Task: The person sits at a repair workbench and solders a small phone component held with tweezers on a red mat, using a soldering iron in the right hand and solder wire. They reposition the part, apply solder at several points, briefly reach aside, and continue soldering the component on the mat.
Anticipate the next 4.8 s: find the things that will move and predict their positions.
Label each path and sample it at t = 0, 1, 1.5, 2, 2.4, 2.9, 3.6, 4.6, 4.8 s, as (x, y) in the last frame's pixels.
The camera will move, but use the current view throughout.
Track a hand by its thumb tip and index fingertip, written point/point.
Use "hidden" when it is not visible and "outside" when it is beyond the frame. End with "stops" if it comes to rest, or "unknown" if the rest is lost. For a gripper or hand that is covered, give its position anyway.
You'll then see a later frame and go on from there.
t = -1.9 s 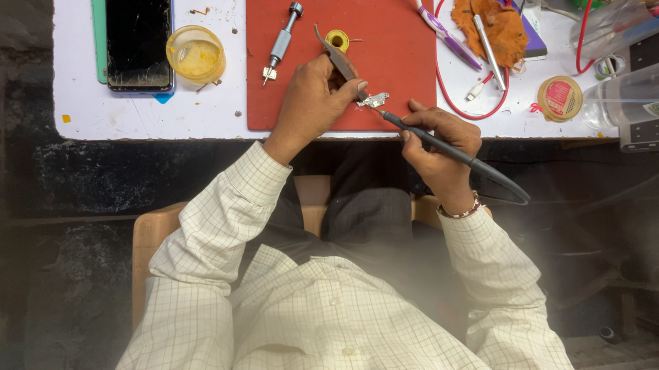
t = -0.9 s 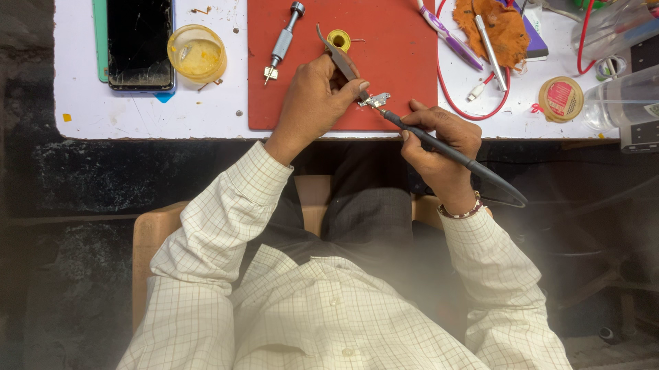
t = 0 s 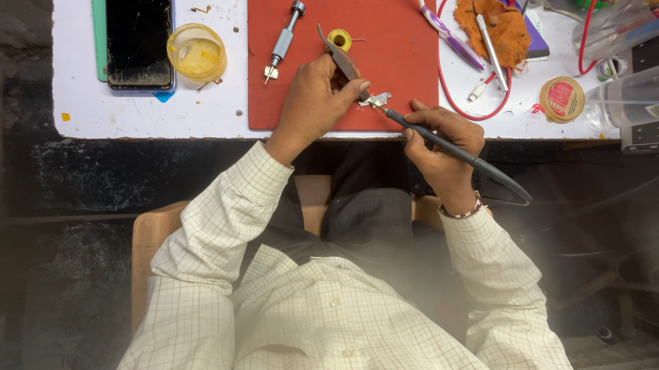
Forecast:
dark gray soldering iron: (436, 140) (448, 129) (436, 136) stops
right hand: (412, 127)/(410, 116) (428, 122)/(429, 113) (413, 128)/(412, 115) stops

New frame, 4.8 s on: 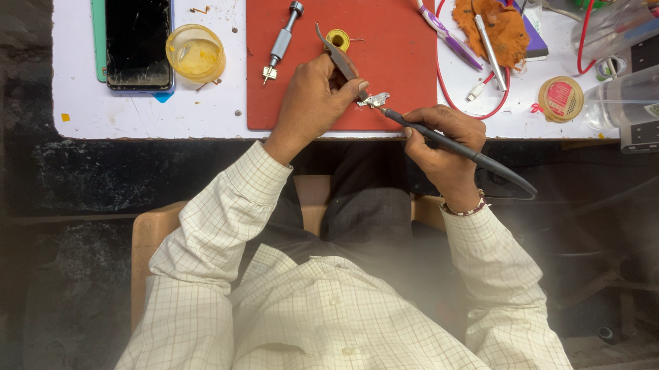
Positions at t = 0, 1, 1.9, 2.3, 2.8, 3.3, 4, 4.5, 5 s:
dark gray soldering iron: (436, 137) (445, 129) (406, 116) (399, 118) (400, 119) (423, 118) (437, 132) (431, 151) (428, 154)
curved metal tweezers: (341, 61) (336, 61) (318, 39) (323, 48) (328, 57) (337, 61) (334, 68) (339, 70) (340, 70)
small phone circuit board: (375, 100) (374, 101) (365, 93) (359, 106) (359, 109) (362, 109) (366, 111) stops
left hand: (364, 80)/(352, 81) (358, 75)/(352, 75) (336, 61)/(320, 47) (342, 71)/(337, 51) (347, 74)/(342, 52) (354, 80)/(341, 54) (358, 85)/(342, 77) (364, 91)/(349, 83) (365, 93)/(347, 84)
right hand: (412, 128)/(410, 116) (427, 116)/(427, 105) (384, 102)/(384, 89) (383, 109)/(376, 95) (381, 107)/(378, 95) (401, 102)/(395, 91) (412, 122)/(418, 111) (406, 139)/(409, 131) (400, 140)/(403, 132)

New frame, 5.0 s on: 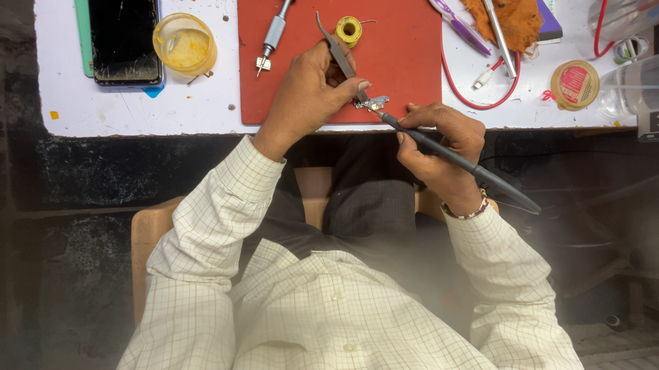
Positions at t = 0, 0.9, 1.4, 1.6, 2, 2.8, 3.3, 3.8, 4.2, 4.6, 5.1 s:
dark gray soldering iron: (432, 145) (433, 144) (434, 143) (434, 142) (434, 140) (450, 97) (441, 111) stops
right hand: (404, 131)/(406, 122) (405, 131)/(406, 121) (406, 131)/(407, 118) (407, 130)/(408, 118) (408, 129)/(407, 117) (420, 96)/(417, 88) (409, 110)/(408, 99) stops

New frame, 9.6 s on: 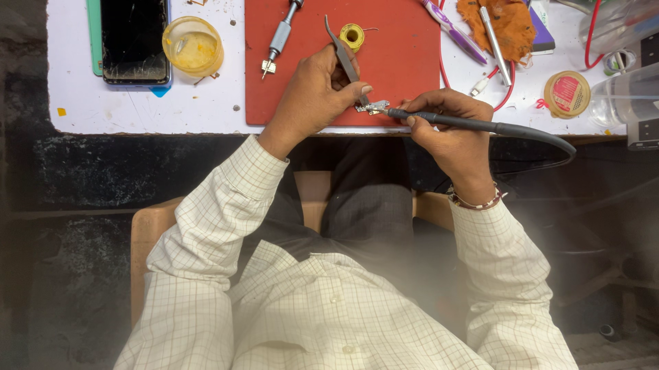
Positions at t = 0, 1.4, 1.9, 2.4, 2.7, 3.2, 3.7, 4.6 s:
dark gray soldering iron: (440, 119) (442, 105) (446, 107) (439, 120) (438, 119) (439, 119) (437, 118) (454, 111)
right hand: (412, 118)/(408, 107) (412, 108)/(407, 100) (419, 107)/(415, 99) (411, 118)/(409, 107) (410, 118)/(409, 107) (411, 117)/(409, 106) (409, 117)/(408, 107) (426, 107)/(427, 98)

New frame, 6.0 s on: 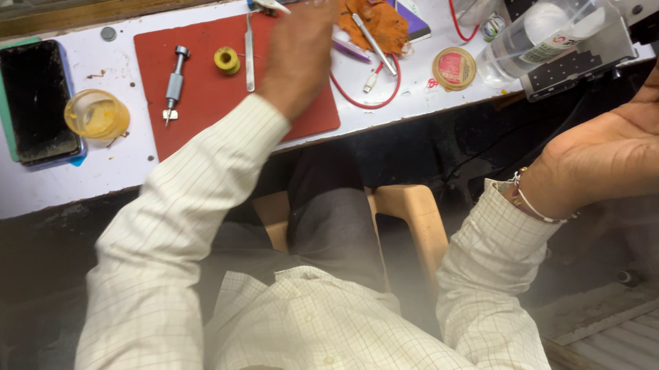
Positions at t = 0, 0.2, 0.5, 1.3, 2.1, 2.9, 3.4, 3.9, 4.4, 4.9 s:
dark gray soldering iron: hidden hidden outside (396, 103) (378, 122) (367, 123) (370, 118) (370, 129) (376, 125) (366, 133)
round green desoldering wick spool: hidden hidden hidden (347, 98) (298, 148) (279, 146) (278, 145) (278, 144) (277, 143) hidden

